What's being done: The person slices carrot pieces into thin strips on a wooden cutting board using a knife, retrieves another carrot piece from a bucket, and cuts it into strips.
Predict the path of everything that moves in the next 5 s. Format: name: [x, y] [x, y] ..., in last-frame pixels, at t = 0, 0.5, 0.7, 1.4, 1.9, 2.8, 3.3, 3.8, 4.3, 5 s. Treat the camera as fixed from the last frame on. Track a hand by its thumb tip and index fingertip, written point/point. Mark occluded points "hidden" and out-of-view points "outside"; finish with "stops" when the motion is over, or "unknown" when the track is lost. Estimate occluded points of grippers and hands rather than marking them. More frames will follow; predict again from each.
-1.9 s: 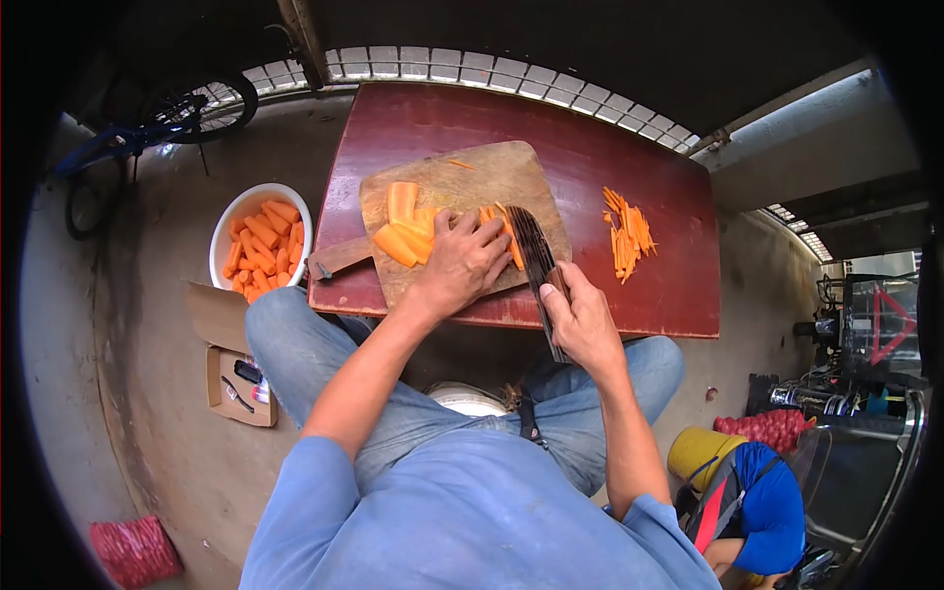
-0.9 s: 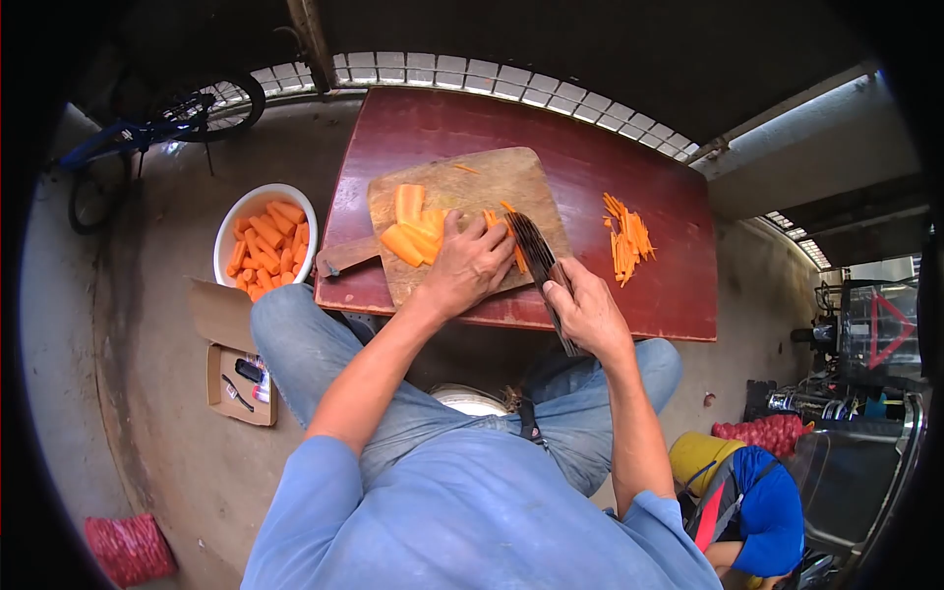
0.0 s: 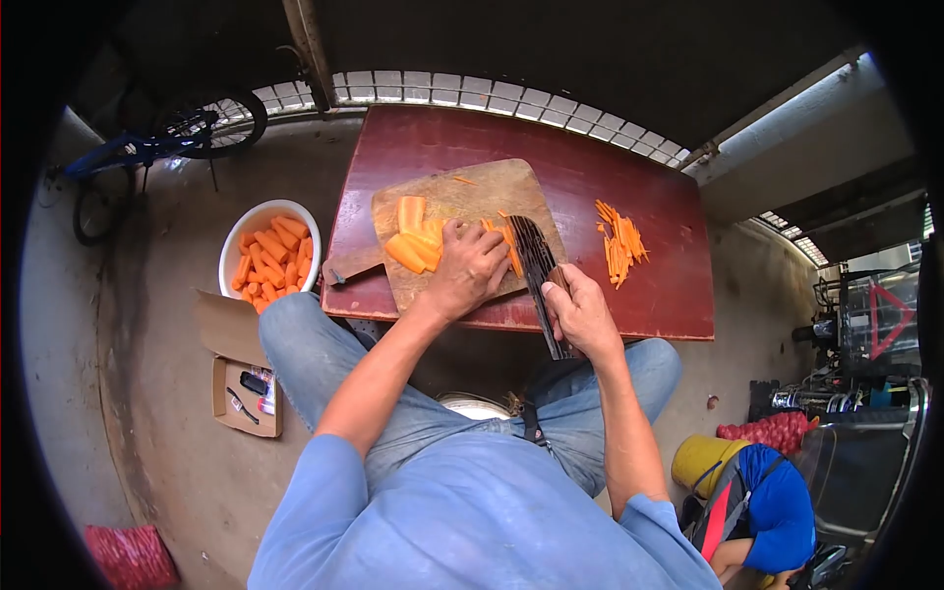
large dark-bladed knife: [541, 273] [528, 263] [537, 258] [525, 267] [536, 284] [509, 284] [490, 278] [489, 288] [497, 279] [492, 287]
stack of carrot slices: [415, 252] [415, 252] [415, 252] [437, 250] [437, 246] [436, 251] [433, 250] [441, 249] [437, 248] [449, 247]
left hand: [506, 262]/[509, 249] [505, 265]/[510, 252] [503, 258]/[507, 244] [443, 230]/[439, 209] [449, 268]/[449, 230] [437, 278]/[455, 210] [424, 273]/[422, 205] [455, 270]/[455, 205] [424, 277]/[435, 213] [447, 272]/[446, 217]
right hand: [547, 283]/[551, 295] [531, 268]/[541, 268] [542, 265]/[549, 271] [530, 266]/[528, 271] [543, 301]/[540, 296] [512, 304]/[509, 292] [496, 285]/[495, 291] [495, 302]/[491, 296] [500, 291]/[503, 296] [495, 303]/[495, 294]

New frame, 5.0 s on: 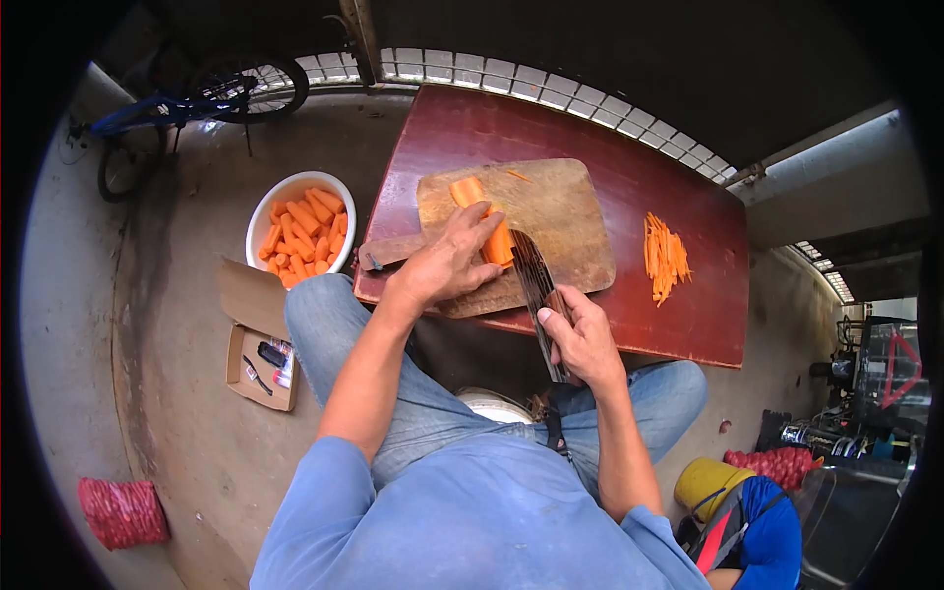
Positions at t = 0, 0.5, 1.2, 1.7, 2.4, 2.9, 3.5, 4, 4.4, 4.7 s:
large dark-bladed knife: [540, 294] [560, 301] [560, 295] [560, 295] [580, 306] [583, 300] [577, 310] [570, 287] stops
stack of carrot slices: [496, 243] [517, 249] [511, 247] [516, 248] [538, 239] [539, 246] stops
left hand: [492, 270]/[497, 213] [522, 271]/[532, 219] [499, 274]/[510, 212] [513, 267]/[523, 221] [542, 261]/[539, 214] [545, 270]/[545, 228] [541, 275]/[537, 236] stops
right hand: [542, 311]/[541, 301] [564, 315]/[562, 317] [563, 311]/[562, 308] [563, 311]/[561, 306] [579, 325]/[578, 323] [587, 314]/[589, 315] [580, 330]/[582, 326] [570, 308]/[572, 304] stops

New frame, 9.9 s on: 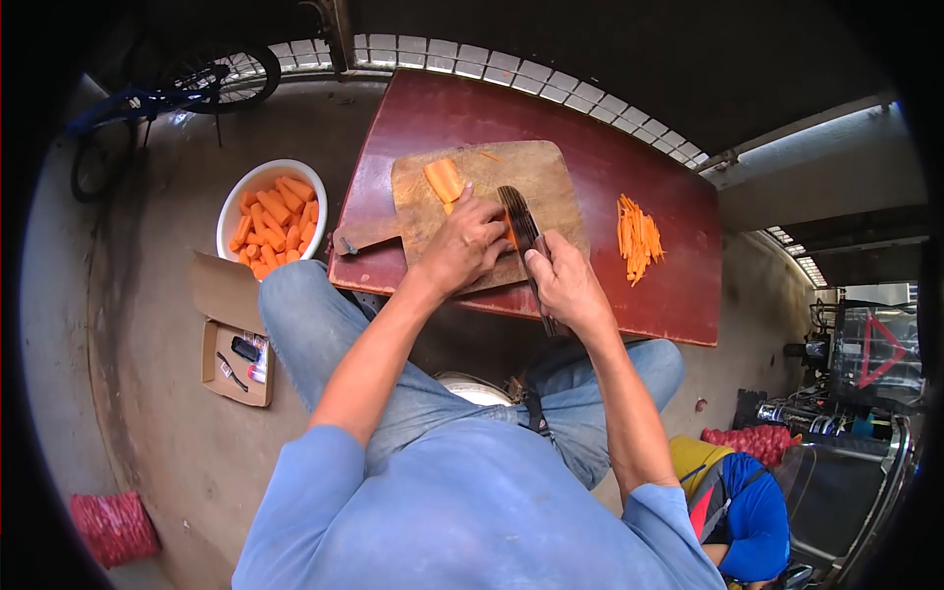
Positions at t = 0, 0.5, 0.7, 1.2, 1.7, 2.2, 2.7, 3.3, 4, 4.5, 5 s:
large dark-bladed knife: [528, 246] [525, 241] [527, 241] [525, 244] [524, 243] [524, 246] [522, 248] [531, 249] [541, 257] [572, 257] [553, 257]
stack of carrot slices: [509, 233] [507, 234] [509, 236] [506, 236] [507, 236] [505, 234] [506, 235] [505, 228] [534, 218] [529, 224] [527, 227]
left hand: [505, 246]/[507, 230] [504, 247]/[510, 231] [505, 242]/[509, 229] [503, 245]/[506, 233] [499, 239]/[505, 231] [498, 239]/[504, 233] [498, 239]/[500, 236] [487, 222]/[492, 216] [493, 228]/[492, 218] [495, 229]/[491, 222] [510, 241]/[514, 225]
right hand: [532, 251]/[540, 254] [527, 252]/[536, 256] [533, 248]/[540, 252] [525, 253]/[534, 255] [527, 251]/[535, 253] [527, 255]/[535, 259] [526, 251]/[535, 259] [536, 261]/[541, 265] [544, 267]/[546, 280] [576, 263]/[571, 275] [558, 270]/[563, 277]

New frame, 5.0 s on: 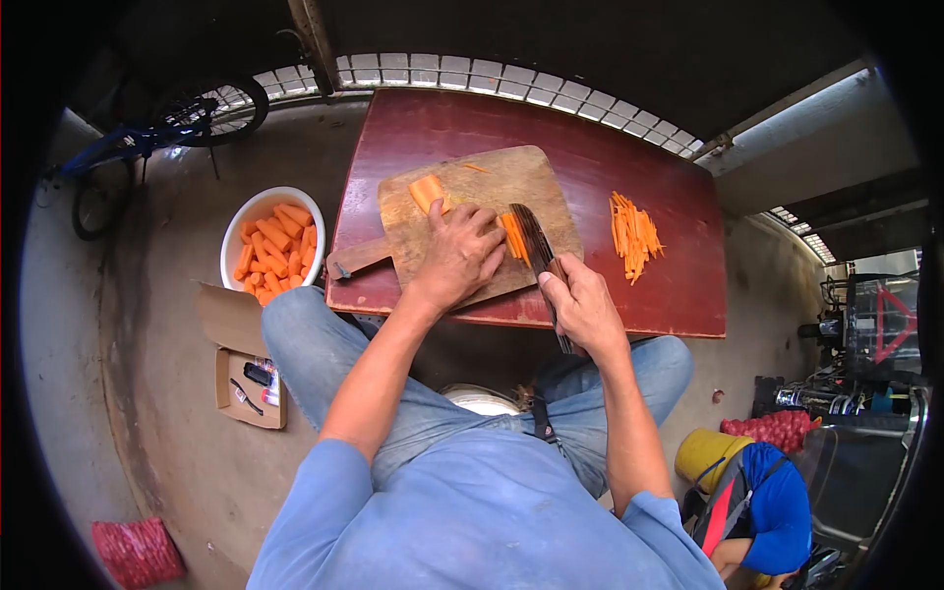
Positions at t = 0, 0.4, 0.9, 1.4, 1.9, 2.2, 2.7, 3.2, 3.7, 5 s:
large dark-bladed knife: [541, 264] [536, 263] [544, 258] [542, 253] [520, 270] [604, 251] [564, 256] [605, 258] [601, 256] [533, 280]
stack of carrot slices: [515, 236] [513, 236] [516, 234] [512, 231] [526, 229] [585, 219] [599, 224] [620, 226] [626, 224] hidden
left hand: [500, 252]/[502, 235] [500, 250]/[504, 231] [499, 250]/[503, 229] [498, 246]/[504, 214] [476, 241]/[484, 205] [477, 242]/[487, 210] [479, 244]/[488, 214] [479, 243]/[486, 216] [466, 217]/[466, 187] [471, 267]/[489, 222]
right hand: [547, 277]/[554, 283] [542, 271]/[549, 279] [546, 266]/[551, 279] [545, 263]/[546, 277] [527, 271]/[529, 286] [608, 245]/[605, 256] [571, 256]/[570, 267] [613, 257]/[615, 271] [609, 261]/[606, 269] [533, 299]/[535, 292]

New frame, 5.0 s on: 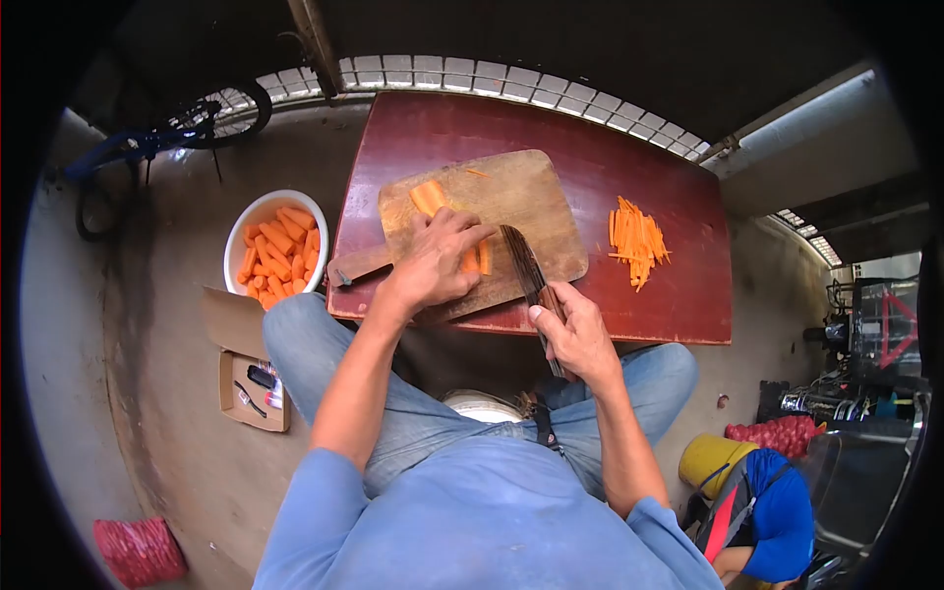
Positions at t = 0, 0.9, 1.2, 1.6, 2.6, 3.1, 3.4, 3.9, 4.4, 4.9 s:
large dark-bladed knife: [535, 289] [531, 292] [526, 265] [520, 264] [519, 265] [532, 259] [540, 269] [580, 270] [611, 295] [636, 294]
few narrow carrot slices: [475, 258] [498, 244] [500, 249] [500, 248] [499, 249] [503, 246] [530, 245] [574, 245] hidden hidden
left hand: [472, 275]/[491, 229] [505, 270]/[504, 249] [500, 268]/[500, 251] [500, 268]/[500, 253] [496, 268]/[498, 255] [487, 260]/[490, 248] [470, 239]/[472, 229] [529, 274]/[531, 254] [599, 260]/[593, 231] [629, 257]/[627, 233]
right hand: [535, 308]/[538, 302] [528, 304]/[533, 311] [528, 270]/[531, 280] [521, 269]/[529, 277] [523, 267]/[525, 278] [528, 264]/[532, 277] [546, 268]/[545, 275] [585, 303]/[590, 285] [608, 313]/[609, 290] [631, 314]/[638, 302]

